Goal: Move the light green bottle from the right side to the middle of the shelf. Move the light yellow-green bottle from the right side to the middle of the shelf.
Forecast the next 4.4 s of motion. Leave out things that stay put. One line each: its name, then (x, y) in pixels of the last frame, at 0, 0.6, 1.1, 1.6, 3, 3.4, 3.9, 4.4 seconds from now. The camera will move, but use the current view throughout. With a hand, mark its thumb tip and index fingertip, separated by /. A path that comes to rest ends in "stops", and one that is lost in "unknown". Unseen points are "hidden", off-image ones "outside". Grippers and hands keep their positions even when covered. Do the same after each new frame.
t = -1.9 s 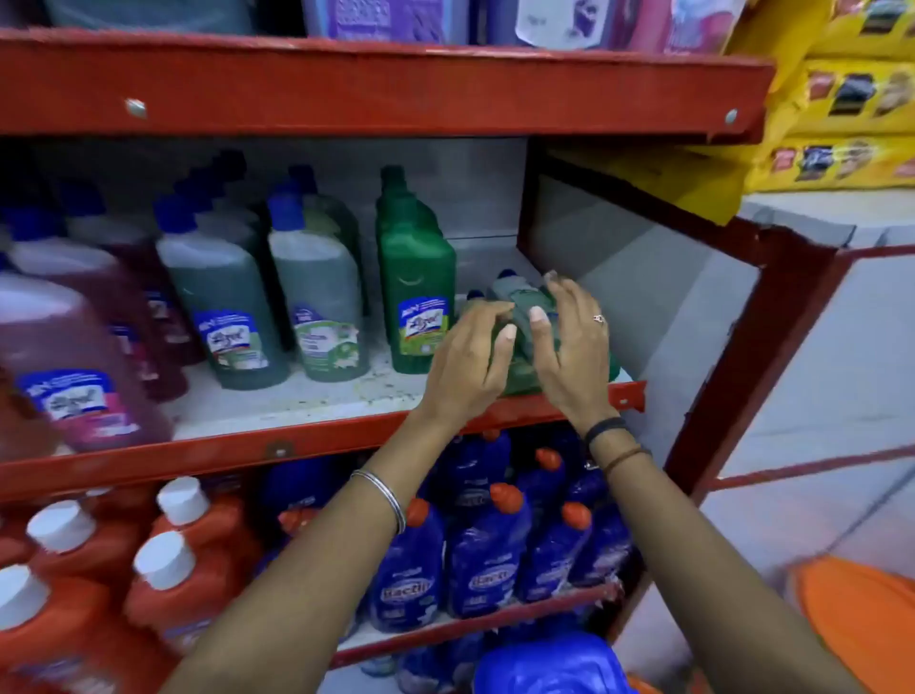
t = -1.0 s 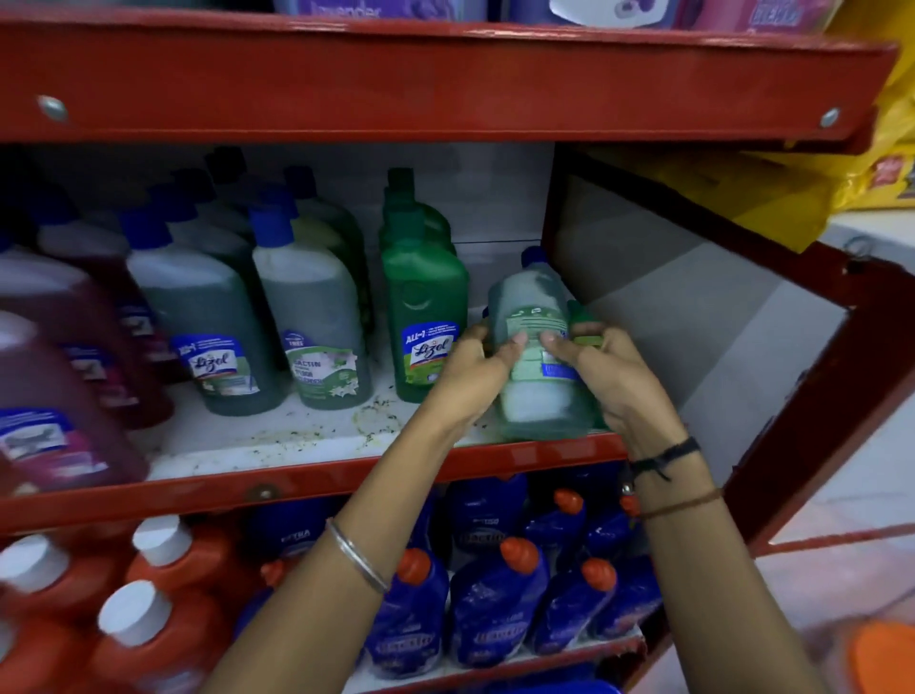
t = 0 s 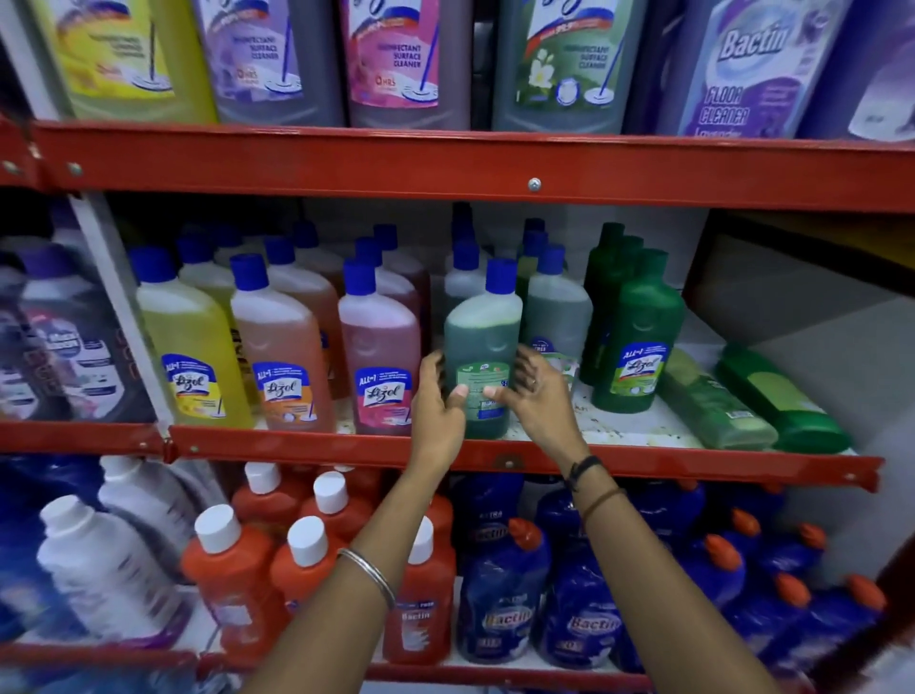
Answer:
light yellow-green bottle with blue cap: (712, 402) (712, 402) (712, 402) (712, 402) (717, 376) (580, 346) (585, 354) (584, 355)
left hand: (462, 388)/(449, 350) (473, 420)/(476, 378) (469, 418)/(452, 365) (492, 422)/(481, 366) (688, 431)/(667, 368) (569, 411)/(546, 355) (574, 420)/(564, 381) (563, 412)/(563, 378)
right hand: (487, 391)/(506, 345) (512, 363)/(498, 359) (500, 388)/(503, 367) (534, 393)/(530, 376) (704, 409)/(737, 383) (578, 392)/(604, 346) (595, 387)/(595, 362) (588, 374)/(585, 352)

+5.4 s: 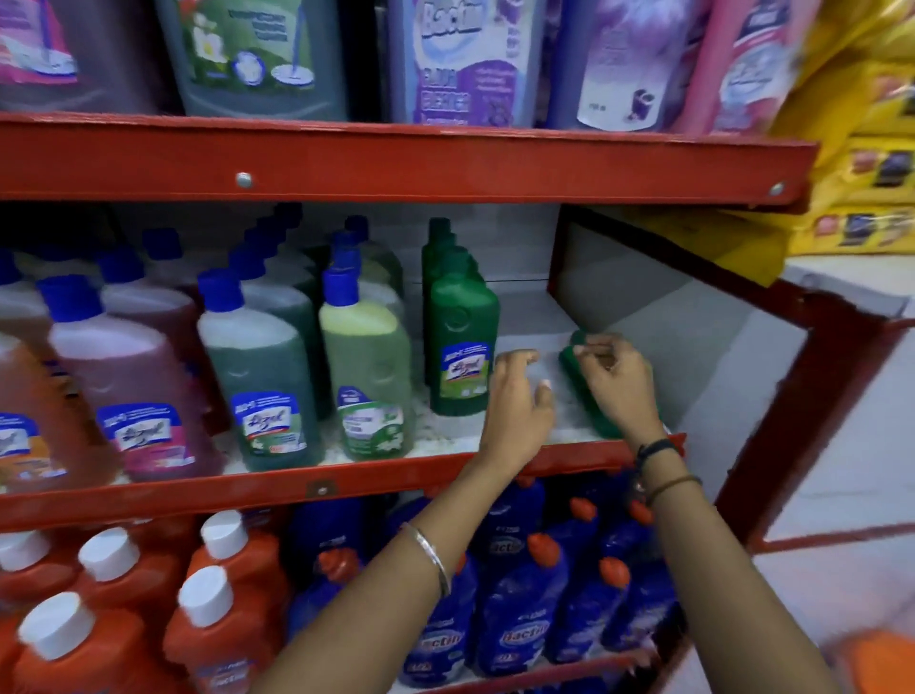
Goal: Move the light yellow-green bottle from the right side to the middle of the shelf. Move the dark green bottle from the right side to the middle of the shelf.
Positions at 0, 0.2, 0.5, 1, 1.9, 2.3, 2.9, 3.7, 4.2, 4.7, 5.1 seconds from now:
dark green bottle with green cap: (586, 386) (586, 386) (604, 382) (555, 346) (520, 356) (479, 364) (478, 361) (487, 364) stops
left hand: (543, 385)/(539, 360) (583, 382)/(557, 373) (593, 400)/(587, 391) (529, 397)/(515, 354) (481, 425)/(495, 405) (479, 414)/(447, 371) (450, 445)/(432, 377) (367, 423)/(326, 388) (366, 428)/(335, 389) (308, 437)/(317, 411) (253, 445)/(220, 393)
right hand: (579, 351)/(580, 346) (604, 369)/(625, 366) (589, 371)/(601, 383) (543, 381)/(578, 343) (501, 381)/(498, 368) (492, 369)/(486, 352) (502, 391)/(493, 370) (419, 430)/(418, 385) (411, 425)/(421, 383) (407, 445)/(420, 411) (299, 441)/(322, 396)

